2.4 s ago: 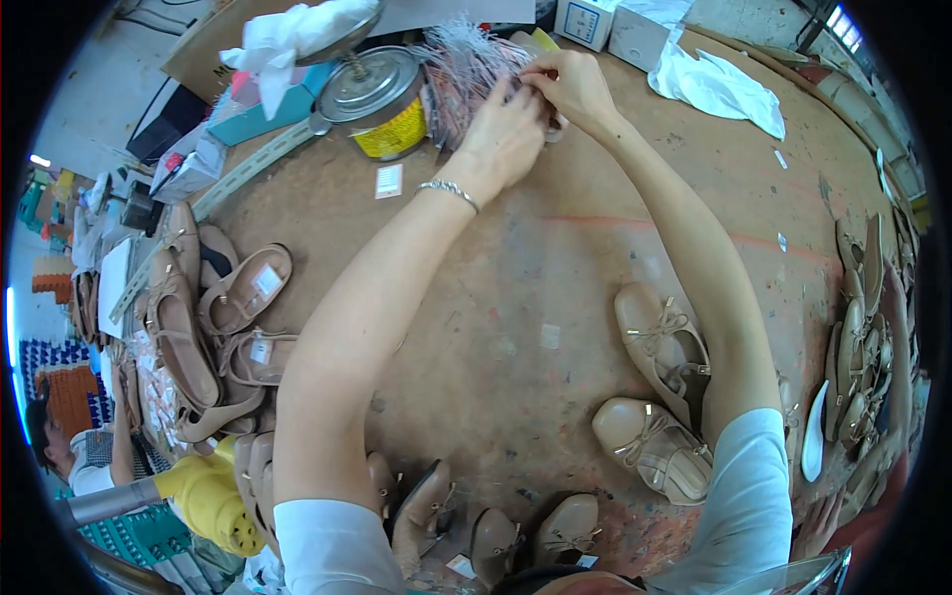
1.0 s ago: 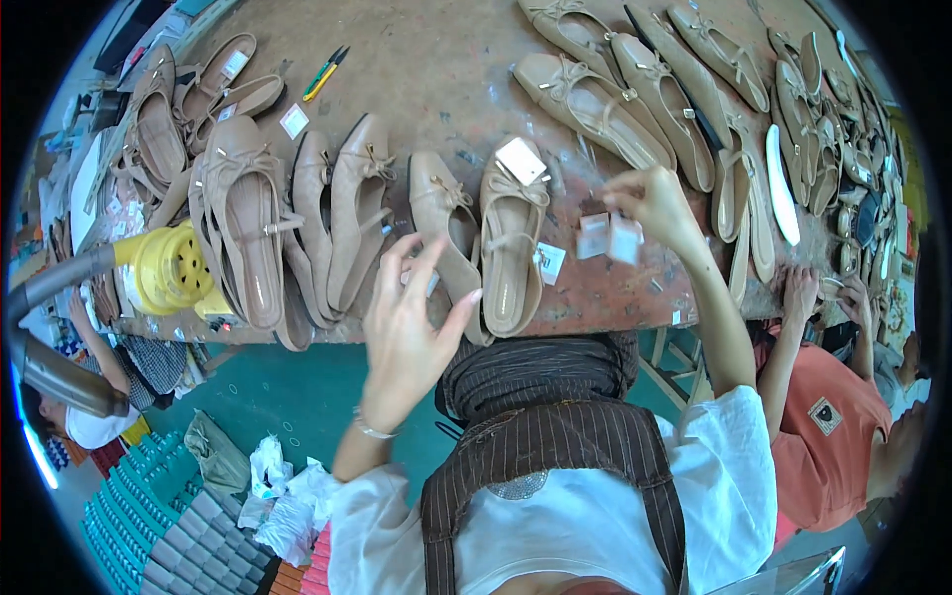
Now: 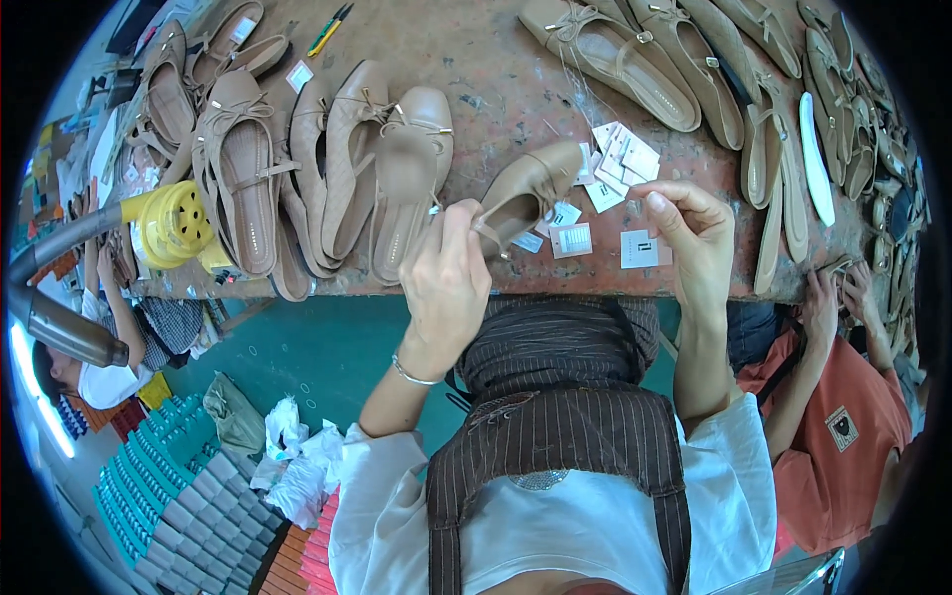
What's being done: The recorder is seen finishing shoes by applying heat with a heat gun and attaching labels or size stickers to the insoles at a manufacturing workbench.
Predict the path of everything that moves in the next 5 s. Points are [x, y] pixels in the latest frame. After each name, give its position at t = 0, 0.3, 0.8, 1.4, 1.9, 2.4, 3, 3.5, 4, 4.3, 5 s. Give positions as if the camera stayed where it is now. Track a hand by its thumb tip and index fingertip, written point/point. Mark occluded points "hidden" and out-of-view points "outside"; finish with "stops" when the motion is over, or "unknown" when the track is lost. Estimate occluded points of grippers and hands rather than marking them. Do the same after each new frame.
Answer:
beige bow flat shoe: [527, 193] [525, 230] [526, 231] [525, 231] [526, 231] [525, 226] [525, 227] [525, 226] [346, 188] [155, 93] hidden
beige bow flat shoe: [409, 181] [409, 181] [409, 181] [409, 181] [409, 181] [409, 181] [409, 181] [409, 181] [409, 181] [409, 181] [503, 219]
white paper tag: [644, 248] hidden hidden hidden hidden [547, 259] [530, 271] [531, 267] [346, 148] hidden hidden
left hand: [465, 229]/[475, 212] [486, 272]/[499, 262] [504, 264]/[500, 240] [505, 256]/[499, 242] [507, 254]/[502, 248] [498, 239]/[503, 231] [509, 252]/[500, 217] [515, 247]/[497, 215] [306, 214]/[303, 200] [318, 204]/[302, 178] [476, 260]/[479, 238]
right hand: [641, 201]/[631, 194] [555, 235]/[552, 228] [543, 249]/[542, 242] [542, 245]/[536, 241] [554, 241]/[549, 230] [538, 246]/[529, 244] [525, 248]/[526, 243] [527, 243]/[524, 238] [563, 136]/[569, 133] [570, 121]/[577, 120] [500, 231]/[508, 227]

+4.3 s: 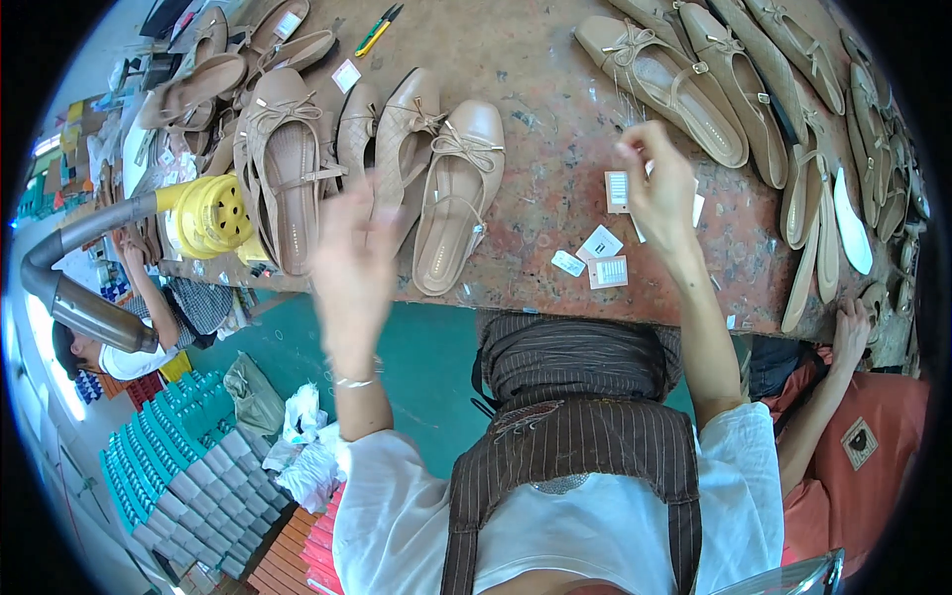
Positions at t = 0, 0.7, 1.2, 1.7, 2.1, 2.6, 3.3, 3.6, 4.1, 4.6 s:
beige bow flat shoe: [458, 193] [547, 241] stops
white paper tag: hidden hidden hidden hidden hidden hidden [543, 263] [548, 271] [549, 270] [559, 274]
left hand: [365, 215]/[350, 187] [519, 280]/[522, 258] [514, 263]/[512, 246] [513, 264]/[515, 247] [514, 261]/[515, 245] [519, 267]/[515, 265] [511, 249]/[515, 232] [515, 249]/[510, 225] [518, 246]/[509, 225] [530, 250]/[519, 230]
right hand: [622, 150]/[628, 149] [544, 253]/[552, 250] [541, 259]/[550, 256] [540, 260]/[548, 257] [540, 253]/[546, 251] [574, 251]/[573, 241] [535, 243]/[530, 238] [533, 244]/[530, 238] [532, 243]/[530, 235] [542, 247]/[537, 245]

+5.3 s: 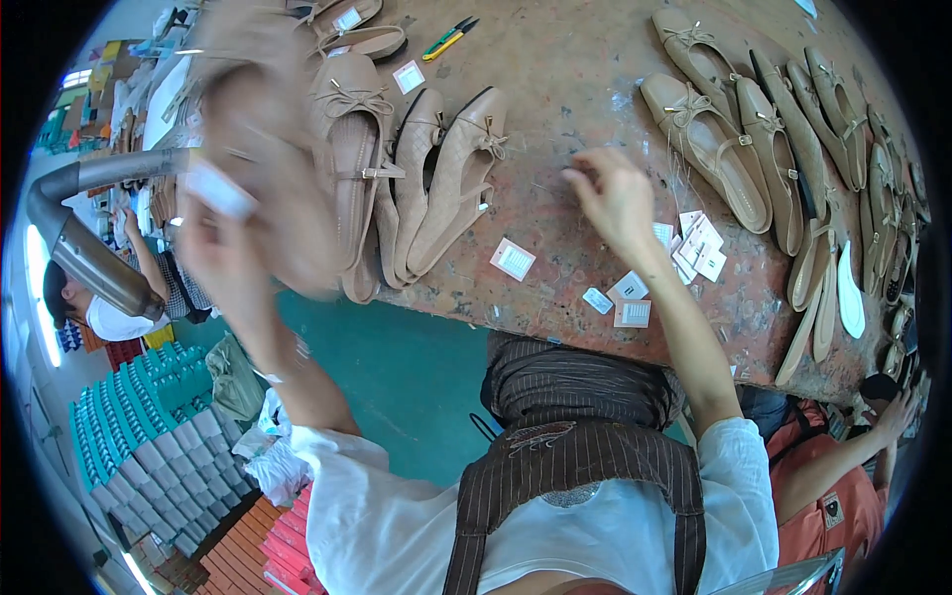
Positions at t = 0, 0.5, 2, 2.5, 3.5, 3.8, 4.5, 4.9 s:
beige bow flat shoe: [265, 156] [227, 104] stops
beige bow flat shoe: [353, 156] [340, 164] [345, 165] [355, 179] [558, 279] stops
left hand: [230, 185]/[221, 170] [320, 189]/[306, 138] [485, 265]/[486, 226] [322, 197]/[305, 176] [521, 291]/[525, 272] [526, 289]/[531, 267] [526, 294]/[531, 278] [534, 294]/[535, 288]
right hand: [573, 174]/[581, 164] [563, 170]/[568, 171] [558, 267]/[555, 264] [612, 262]/[606, 257] [557, 303]/[563, 302] [552, 298]/[557, 298] [553, 295]/[557, 293] [560, 297]/[564, 283]

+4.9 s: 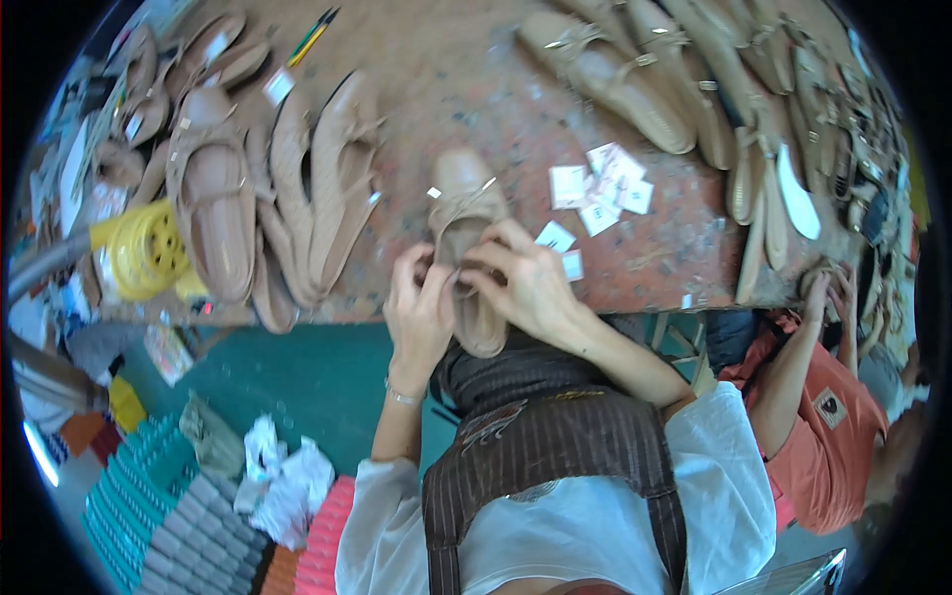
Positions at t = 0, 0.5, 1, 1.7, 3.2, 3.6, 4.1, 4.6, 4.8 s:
beige bow flat shoe: [470, 250] [472, 251] [467, 253] [470, 252] [131, 120] hidden hidden hidden hidden
beige bow flat shoe: [345, 178] [345, 178] [345, 178] [345, 178] [356, 177] [465, 238] stops
white paper tag: hidden [517, 295] [464, 293] [482, 286] [126, 126] hidden hidden hidden hidden
left hand: [448, 275]/[447, 270] [433, 272]/[434, 271] [437, 270]/[446, 256] [452, 272]/[449, 253] [315, 209]/[322, 152] [449, 268]/[447, 257] [433, 270]/[429, 242] [444, 271]/[437, 248] [445, 268]/[443, 262]
right hand: [474, 272]/[474, 257] [506, 291]/[470, 281] [473, 289]/[461, 269] [469, 261]/[479, 257] [633, 162]/[627, 152] [492, 239]/[490, 230] [473, 259]/[471, 257] stops

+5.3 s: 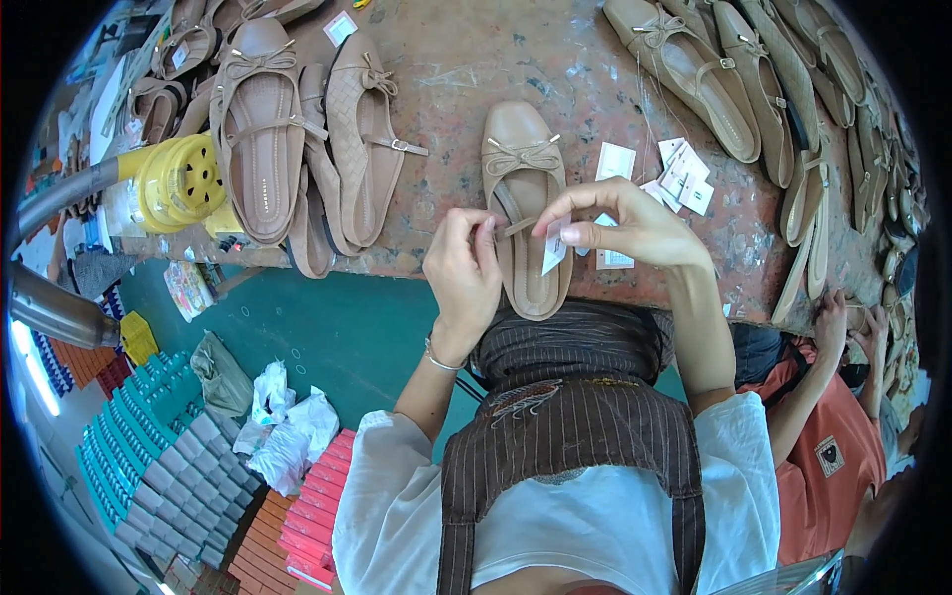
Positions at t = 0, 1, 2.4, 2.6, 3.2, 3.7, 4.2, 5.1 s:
beige bow flat shoe: [527, 208] [521, 207] [528, 204] [293, 89] [141, 70] hidden hidden hidden
beige bow flat shoe: [260, 132] [260, 132] [260, 132] [264, 131] [279, 128] [536, 220] [533, 223] [541, 217]
white paper tag: [555, 244] [526, 235] [506, 223] [317, 78] [134, 75] hidden hidden hidden
left hand: [484, 219]/[487, 222] [488, 212]/[477, 192] [493, 232]/[480, 202] [269, 151]/[244, 127] [259, 190]/[266, 160] [497, 239]/[500, 221] [489, 244]/[492, 211] [506, 246]/[504, 235]
right hand: [551, 236]/[545, 236] [511, 206]/[506, 197] [638, 70]/[644, 68] [623, 66]/[634, 69] [720, 86]/[711, 59] [537, 223]/[540, 220] [527, 232]/[532, 231] [544, 223]/[540, 216]

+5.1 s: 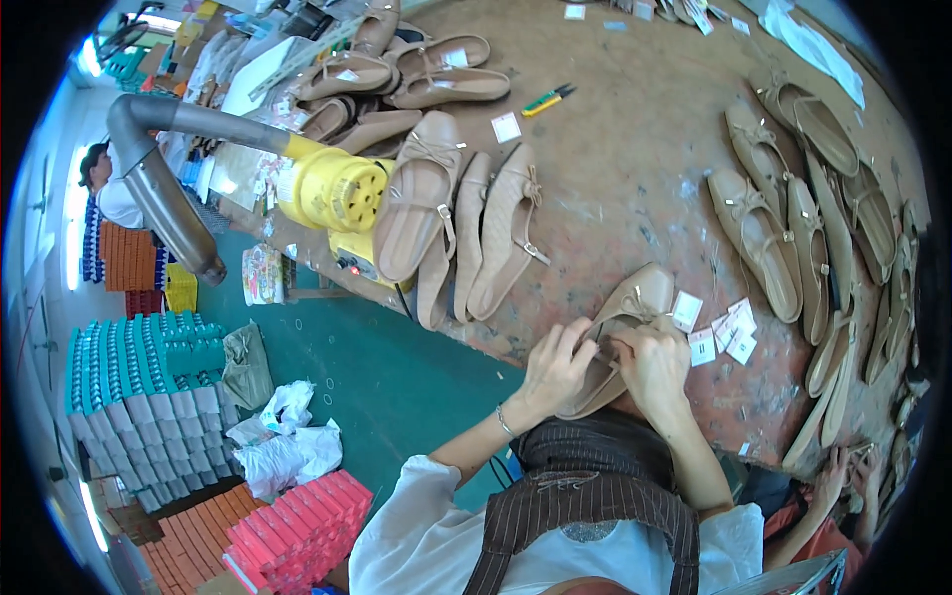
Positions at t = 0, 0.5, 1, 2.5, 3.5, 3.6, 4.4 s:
beige bow flat shoe: [617, 339] [609, 335] [605, 337] [503, 211] hidden hidden hidden
stack of beige flat shoes: [806, 122] [806, 122] [806, 122] [806, 122] [844, 148] [814, 153] [586, 202]
beige bow flat shoe: [866, 216] [866, 216] [866, 216] [866, 216] [866, 216] [866, 216] [819, 121]
white paper tag: hidden [618, 361] [596, 351] [513, 205] hidden hidden hidden
left hand: [584, 354]/[587, 345] [579, 323]/[584, 323] [578, 330]/[574, 299] [444, 245]/[445, 207] [674, 211]/[657, 140] [720, 228]/[712, 153] [606, 273]/[519, 211]
right hand: [620, 344]/[618, 337] [617, 349]/[610, 339] [595, 333]/[595, 322] [866, 222]/[868, 210] [862, 214]/[868, 197] [837, 216]/[842, 194] [849, 179]/[845, 162]

